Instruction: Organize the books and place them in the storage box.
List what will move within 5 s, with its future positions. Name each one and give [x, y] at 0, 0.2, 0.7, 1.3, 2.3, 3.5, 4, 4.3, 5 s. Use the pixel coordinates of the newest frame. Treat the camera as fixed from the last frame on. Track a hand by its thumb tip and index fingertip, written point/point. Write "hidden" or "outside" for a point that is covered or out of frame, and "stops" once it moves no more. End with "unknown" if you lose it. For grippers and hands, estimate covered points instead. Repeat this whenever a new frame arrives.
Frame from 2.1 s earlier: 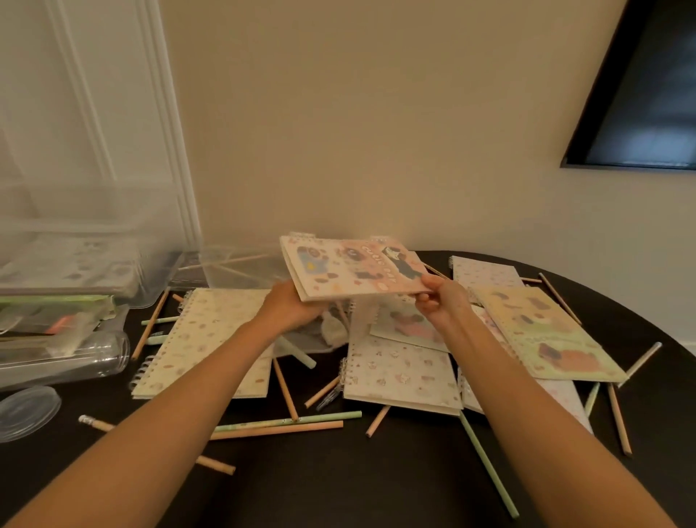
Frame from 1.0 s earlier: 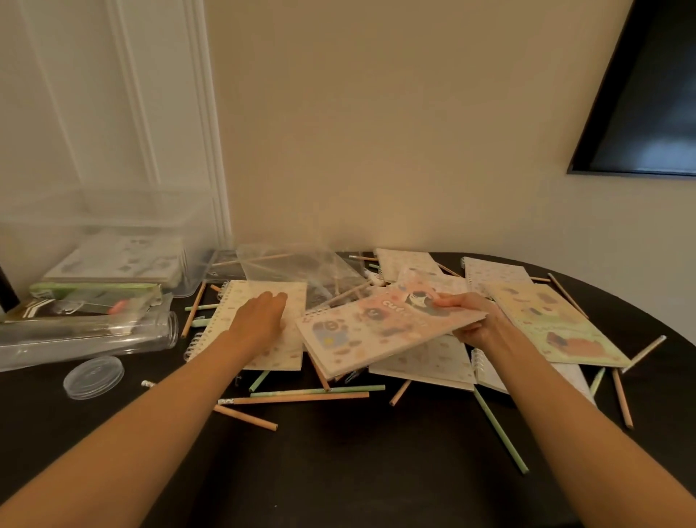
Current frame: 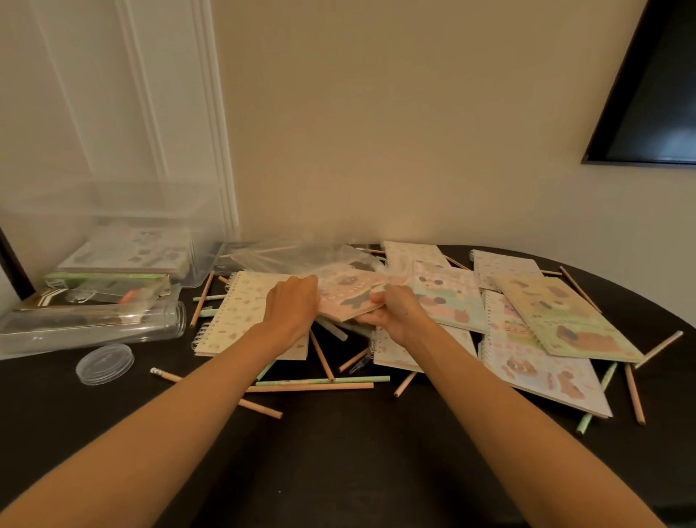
peach-pink cartoon notebook: [348, 290] [347, 270] [322, 259] [287, 279] [295, 284] [295, 284] [295, 284] [295, 284] hidden
mint and pink cartoon notebook: [446, 296] [446, 296] [446, 296] [446, 296] [455, 289] [409, 249] [400, 338] [397, 317] [328, 304]
clear plastic bag: [310, 267] [325, 264] [329, 285] [303, 291] [318, 289] [318, 289] [307, 291] [307, 288] [320, 299]
left hand: [308, 285]/[308, 294] [315, 267]/[315, 278] [296, 253]/[287, 260] [284, 311]/[270, 294] [423, 296]/[408, 293] [314, 235]/[319, 243] [300, 320]/[310, 292] [290, 303]/[293, 299] [318, 290]/[312, 288]
right hand: [372, 304]/[364, 287] [366, 295]/[362, 278] [332, 302]/[339, 278] [311, 302]/[307, 313] [488, 302]/[487, 305] [458, 257]/[453, 249] [439, 308]/[430, 300] [446, 302]/[442, 298] [360, 335]/[355, 310]

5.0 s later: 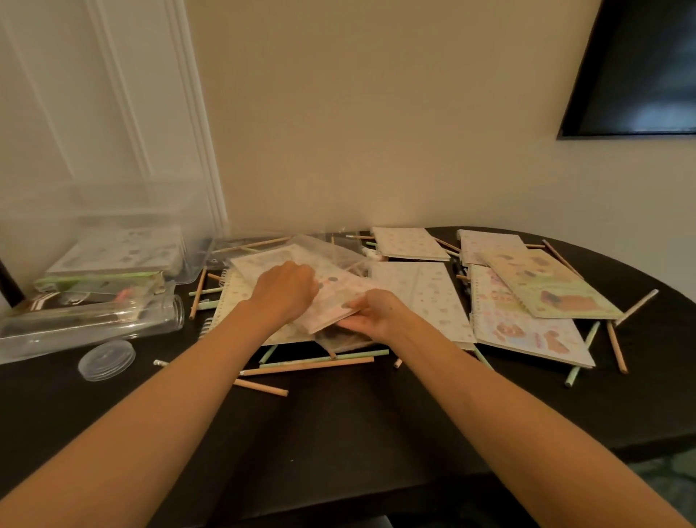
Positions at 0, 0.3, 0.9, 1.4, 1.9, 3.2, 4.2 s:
mint and pink cartoon notebook: [324, 287] [302, 269] [279, 267] [273, 270] stops
yellow-green capybara notebook: [547, 283] [547, 283] [547, 283] [547, 283] [540, 285] [395, 240] [414, 302]
clear plastic bag: [315, 283] [312, 275] [298, 278] [299, 290] [299, 290] [299, 290] [302, 273]
left hand: [313, 273]/[307, 272] [331, 254]/[334, 255] [329, 262]/[335, 269] [369, 238]/[368, 253] [517, 275]/[501, 278] [369, 244]/[372, 240] [308, 298]/[310, 284]
right hand: [358, 314]/[351, 292] [336, 298]/[333, 276] [315, 289]/[318, 298] [398, 264]/[388, 264] [567, 282]/[590, 278] [415, 244]/[414, 227] [450, 274]/[435, 256]

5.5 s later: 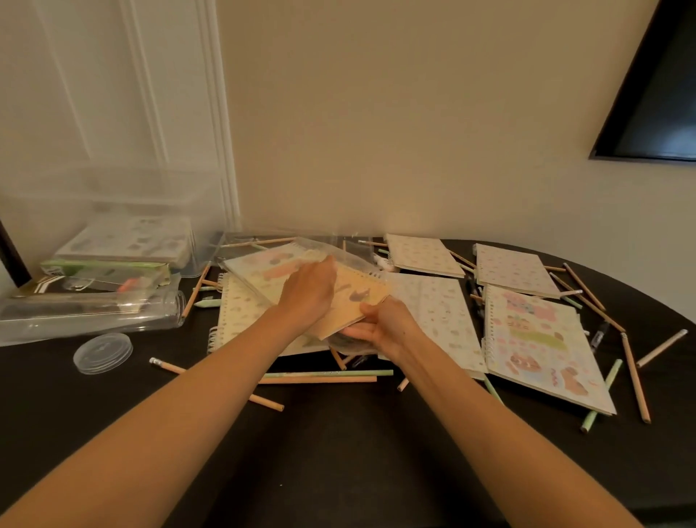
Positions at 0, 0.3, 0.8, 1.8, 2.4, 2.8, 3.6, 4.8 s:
yellow-green capybara notebook: [332, 292] [311, 267] [301, 268] [281, 269] stops
white and pink cartoon notebook: [539, 344] [539, 344] [539, 344] [539, 344] [539, 338] [541, 273] [381, 256] [389, 297]
clear plastic bag: [310, 280] [308, 268] [307, 275] [330, 297] [330, 297] [330, 297] [330, 297] [315, 281]
left hand: [328, 265]/[329, 273] [336, 239]/[335, 257] [332, 250]/[326, 277] [465, 274]/[457, 275] [505, 318]/[486, 302] [488, 246]/[479, 239] [329, 255]/[330, 244] [284, 290]/[283, 286]
right hand: [361, 312]/[356, 295] [334, 282]/[329, 264] [324, 285]/[316, 280] [526, 291]/[523, 293] [570, 330]/[571, 336] [570, 271]/[560, 267] [442, 260]/[433, 252] [447, 300]/[452, 282]

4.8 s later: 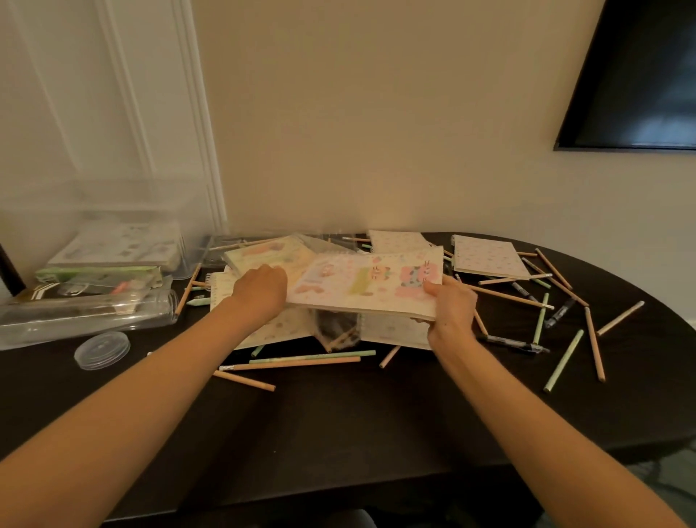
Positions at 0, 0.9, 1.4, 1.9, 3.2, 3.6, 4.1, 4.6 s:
white and pink cartoon notebook: [368, 283] [291, 267] [270, 242] [273, 238] [284, 260] [285, 260] [284, 258] [286, 250]
clear plastic bag: [299, 272] [295, 272] [283, 253] [281, 251] [296, 278] [293, 273] [291, 267] [289, 256]
left hand: [271, 283]/[270, 280] [300, 258]/[305, 235] [302, 246]/[312, 249] [315, 237]/[320, 253] [250, 301]/[281, 298] [260, 307]/[265, 308] [243, 267]/[238, 288] [250, 266]/[245, 270]
right hand: [420, 283]/[425, 267] [332, 284]/[332, 267] [303, 260]/[299, 246] [310, 260]/[301, 248] [371, 285]/[321, 271] [360, 290]/[343, 286] [349, 262]/[345, 277] [353, 267]/[351, 253]

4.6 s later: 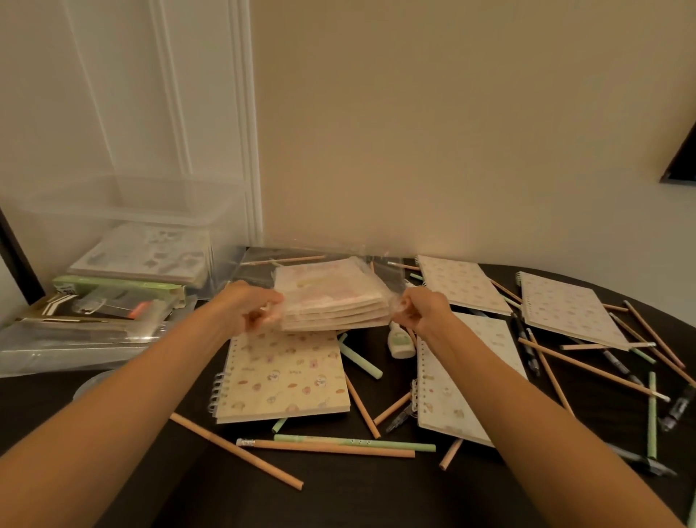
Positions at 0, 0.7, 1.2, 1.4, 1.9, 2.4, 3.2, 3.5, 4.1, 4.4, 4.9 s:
white and pink cartoon notebook: [329, 287] [342, 251] [372, 92] [331, 79] [157, 89] [154, 169] [154, 238] [155, 243] [144, 239] stops
clear plastic bag: [333, 296] [346, 260] [375, 108] [335, 96] [163, 104] [159, 177] [158, 242] [159, 248] [147, 243] stops
left hand: [284, 300]/[278, 304] [306, 250]/[313, 258] [341, 97]/[360, 123] [302, 86]/[314, 124] [140, 91]/[175, 91] [146, 158]/[176, 159] [154, 250]/[195, 229] [149, 247]/[190, 239] [194, 180]/[207, 186] [268, 185]/[277, 195] [298, 279]/[292, 268]
right hand: [405, 312]/[405, 294] [423, 281]/[432, 271] [445, 107]/[425, 117] [389, 114]/[391, 108] [228, 101]/[226, 101] [203, 159]/[202, 171] [193, 215]/[211, 230] [195, 226]/[227, 234] [239, 188]/[246, 193] [339, 228]/[335, 215] [364, 280]/[371, 278]

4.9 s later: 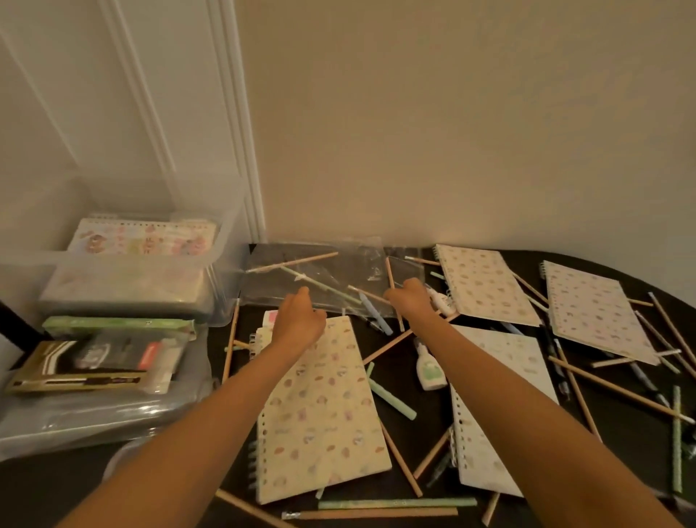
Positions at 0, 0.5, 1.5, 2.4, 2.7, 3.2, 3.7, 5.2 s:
cream patterned spiral notebook: [318, 403] [318, 403] [315, 372] [357, 298] [369, 336] [408, 359] [465, 351] [408, 330]
clear plastic bag: [321, 278] [324, 284] [431, 401] outside outside outside [372, 477] outside
left hand: [318, 307]/[308, 289] [303, 333]/[298, 300] [291, 396]/[264, 374] [287, 322]/[302, 335] [317, 328]/[330, 341] [408, 326]/[416, 327] [370, 396]/[352, 344] [402, 350]/[405, 331]
right hand: [385, 294]/[393, 290] [401, 280]/[394, 277] [408, 369]/[405, 362] [368, 362]/[358, 355] [445, 350]/[431, 348] [493, 383]/[477, 370] [539, 392]/[535, 388] [454, 377]/[440, 354]

